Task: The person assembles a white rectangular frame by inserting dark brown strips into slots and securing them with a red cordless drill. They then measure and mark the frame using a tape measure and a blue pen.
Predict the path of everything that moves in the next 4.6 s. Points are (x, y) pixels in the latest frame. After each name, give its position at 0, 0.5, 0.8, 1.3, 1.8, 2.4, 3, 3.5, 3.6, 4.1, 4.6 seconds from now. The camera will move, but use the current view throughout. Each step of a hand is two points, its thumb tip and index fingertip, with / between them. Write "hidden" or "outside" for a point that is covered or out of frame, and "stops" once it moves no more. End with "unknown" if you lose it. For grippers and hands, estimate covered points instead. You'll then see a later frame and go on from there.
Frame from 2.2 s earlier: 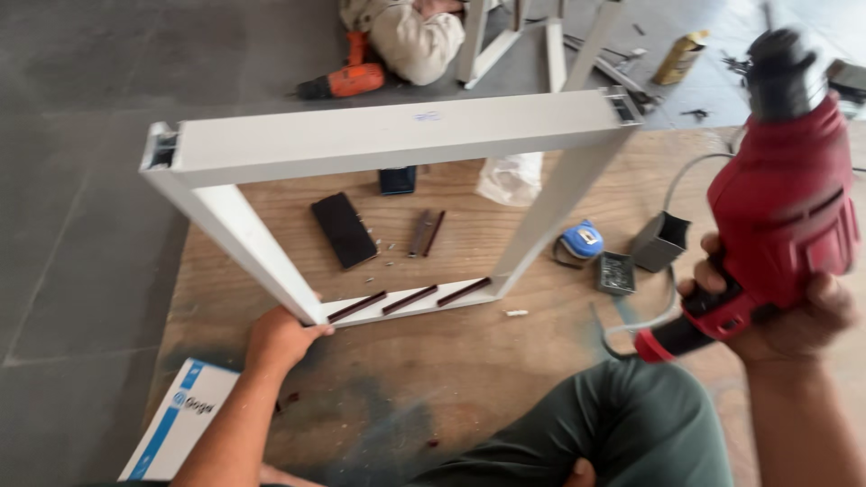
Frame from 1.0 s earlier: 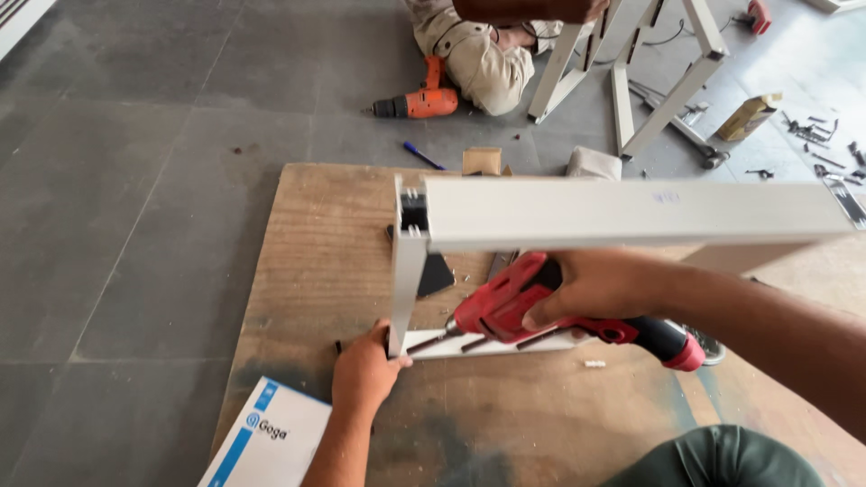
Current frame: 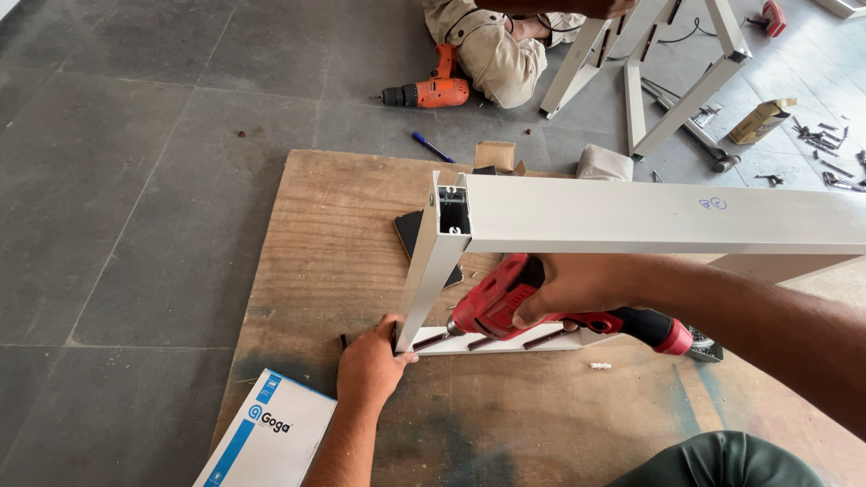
red power drill: (528, 298) (525, 298) (565, 299) (571, 300) (591, 320) (587, 320) (606, 327) (603, 313) (600, 312) (601, 313) (595, 317)
white rectangular frame: (659, 210) (668, 211) (702, 205) (702, 192) (710, 195) (703, 197) (702, 189) stops
dark brown strip: (430, 341) (430, 341) (430, 341) (430, 341) (430, 341) (430, 341) (514, 359) (510, 350) (508, 349) (504, 351) (501, 353)
right hand: (514, 327)/(522, 274) (518, 328)/(504, 287) (561, 327)/(546, 288) (578, 333)/(553, 284) (608, 351)/(576, 309) (596, 352)/(570, 312) (617, 357)/(586, 320) (618, 344)/(593, 313) (617, 341)/(594, 315) (619, 347)/(591, 318) (613, 355)/(589, 320)

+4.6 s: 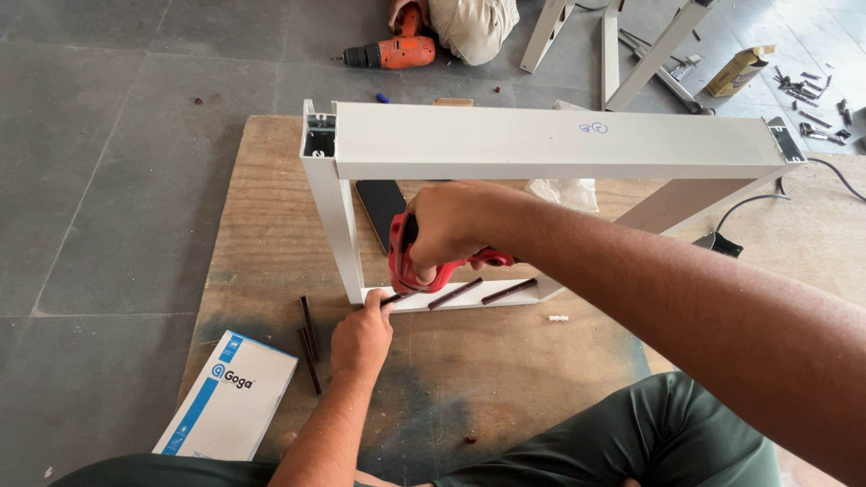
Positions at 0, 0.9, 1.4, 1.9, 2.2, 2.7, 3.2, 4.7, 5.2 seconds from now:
red power drill: (428, 254) (421, 254) (421, 254) (417, 255) (419, 237) (446, 232) (541, 252) (604, 266) (621, 264)
white rectangular frame: (552, 142) (552, 142) (552, 142) (552, 142) (552, 142) (552, 142) (552, 142) (559, 144) (577, 135)
dark brown strip: (394, 298) (392, 298) (391, 298) (390, 298) (387, 293) (403, 290) (414, 291) (434, 289) (464, 283)
left hand: (390, 305)/(381, 298) (388, 306)/(378, 299) (387, 306)/(377, 299) (387, 305)/(378, 298) (384, 299)/(372, 292) (387, 301)/(377, 293) (396, 308)/(391, 284) (421, 307)/(406, 295) (472, 289)/(456, 276)
right hand: (432, 284)/(431, 258) (429, 283)/(426, 259) (429, 284)/(423, 258) (442, 284)/(410, 244) (432, 261)/(404, 222) (442, 256)/(431, 225) (527, 272)/(535, 236) (604, 281)/(597, 264) (625, 284)/(615, 266)

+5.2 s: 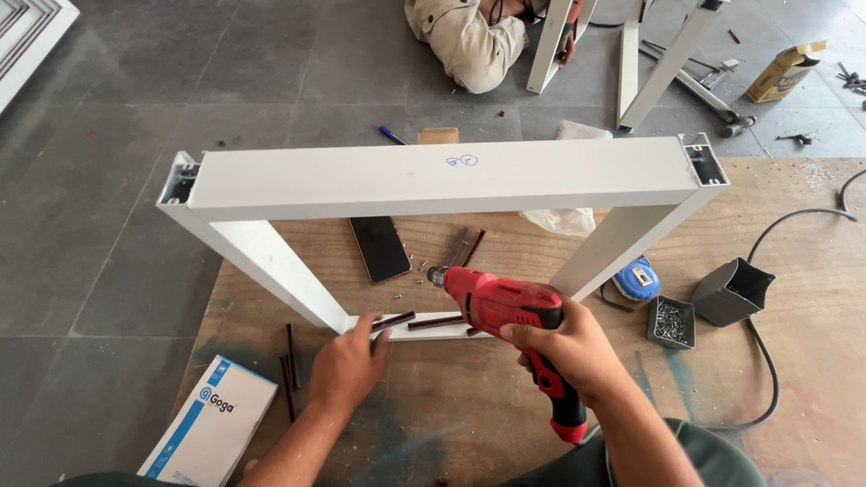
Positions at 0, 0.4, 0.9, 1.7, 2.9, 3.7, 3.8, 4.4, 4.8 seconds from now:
red power drill: (511, 308) (521, 304) (500, 311) (502, 314) (502, 314) (488, 315) (485, 315) (460, 310) (463, 309)
small silver screw: hidden hidden (394, 272) (390, 274) (385, 270) (377, 272) (375, 271) (350, 265) (351, 263)
left hand: (385, 330)/(373, 316) (401, 297)/(400, 292) (388, 273)/(391, 271) (377, 272)/(387, 272) (400, 336)/(393, 319) (392, 339)/(381, 325) (390, 338)/(381, 325) (373, 336)/(364, 323) (372, 337)/(363, 324)
right hand: (506, 332)/(513, 310) (518, 328)/(526, 300) (501, 337)/(508, 307) (504, 337)/(507, 307) (503, 343)/(505, 301) (490, 343)/(493, 304) (487, 343)/(492, 305) (455, 337)/(472, 297) (458, 337)/(473, 299)

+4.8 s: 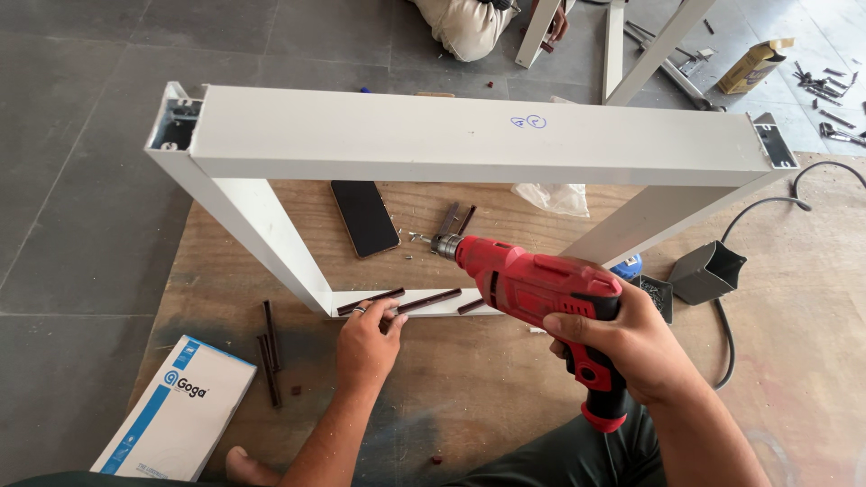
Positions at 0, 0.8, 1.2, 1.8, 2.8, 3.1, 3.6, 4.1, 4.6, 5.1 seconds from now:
red power drill: (545, 291) (539, 291) (509, 281) (446, 264) (446, 255) (449, 260) (444, 257) (444, 255) (438, 253) (437, 256)
dark brown strip: (430, 299) (428, 300) (403, 303) (378, 301) (391, 299) stops
left hand: (403, 317)/(393, 303) (401, 316)/(394, 303) (385, 317)/(379, 305) (365, 312)/(360, 301) (378, 311)/(372, 300) stops
right hand: (550, 322)/(550, 280) (539, 321)/(543, 281) (495, 306)/(515, 286) (413, 282)/(440, 253) (423, 275)/(440, 254) (435, 284)/(457, 259) (432, 285)/(452, 264) (432, 283)/(444, 257) (426, 284)/(445, 249) (427, 286)/(442, 257)

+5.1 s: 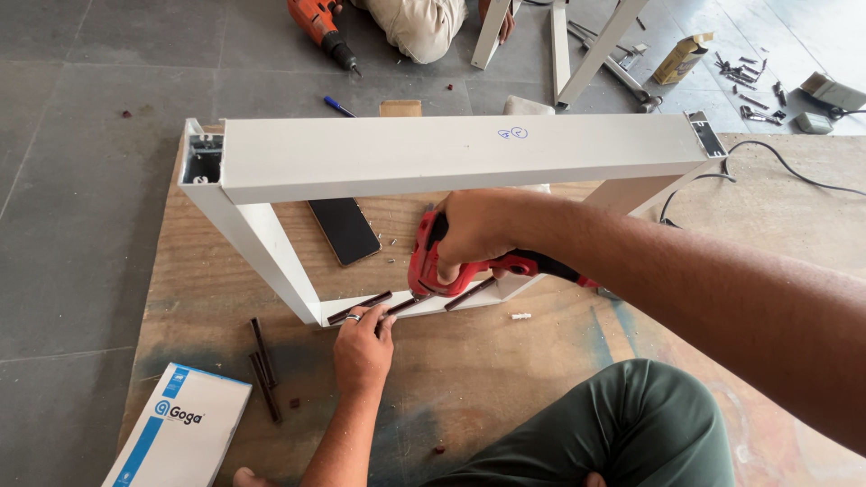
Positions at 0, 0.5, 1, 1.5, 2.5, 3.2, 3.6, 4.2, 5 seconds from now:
red power drill: (456, 256) (456, 255) (453, 256) (451, 256) (448, 259) (456, 252) (446, 258) (460, 251) (562, 265)
dark brown strip: (405, 304) (404, 305) (404, 304) (403, 304) (402, 306) (406, 302) (405, 303) (403, 302) (431, 295)
left hand: (391, 317)/(385, 307) (392, 316)/(385, 307) (390, 317)/(384, 306) (390, 317)/(384, 308) (388, 317)/(382, 307) (392, 314)/(385, 304) (393, 314)/(386, 304) (389, 315)/(384, 303) (410, 320)/(399, 309)
right hand: (453, 283)/(458, 256) (452, 283)/(459, 253) (449, 281)/(461, 258) (451, 284)/(465, 263) (445, 286)/(458, 265) (454, 279)/(455, 253) (458, 284)/(464, 261) (456, 276)/(459, 249) (550, 300)/(543, 236)

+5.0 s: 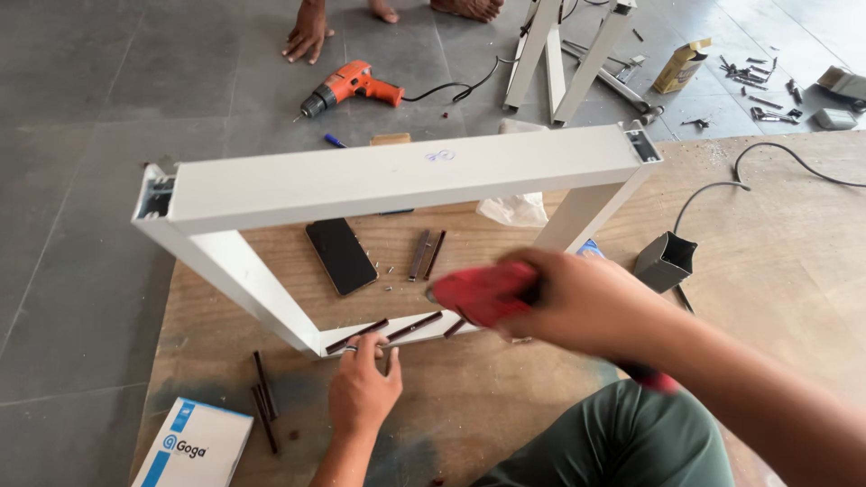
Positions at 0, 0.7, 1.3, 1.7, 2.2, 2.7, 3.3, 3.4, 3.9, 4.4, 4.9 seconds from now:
red power drill: (514, 298) (658, 303) (652, 316) (801, 308) (797, 219) (635, 216) (614, 226) (611, 226) (565, 251) (545, 268) (539, 266)
white rectangular frame: (403, 174) (379, 170) (365, 174) (385, 114) (418, 129) (386, 120) (371, 138) stops
left hand: (394, 352)/(382, 342) (467, 310)/(464, 304) (456, 314)/(452, 307) (505, 316)/(496, 303) (353, 216)/(291, 191) (326, 245)/(313, 248) (393, 255)/(388, 248) (404, 264)/(395, 259) (414, 239)/(414, 236) (409, 243)/(414, 241) (391, 237)/(399, 248)
right hand: (500, 334)/(499, 267) (671, 339)/(653, 279) (670, 357)/(656, 295) (847, 345)/(807, 302) (838, 239)/(798, 211) (657, 224)/(638, 211) (631, 232)/(611, 226) (626, 232)/(605, 224) (589, 256)/(566, 238) (567, 273)/(549, 258) (560, 276)/(536, 254)

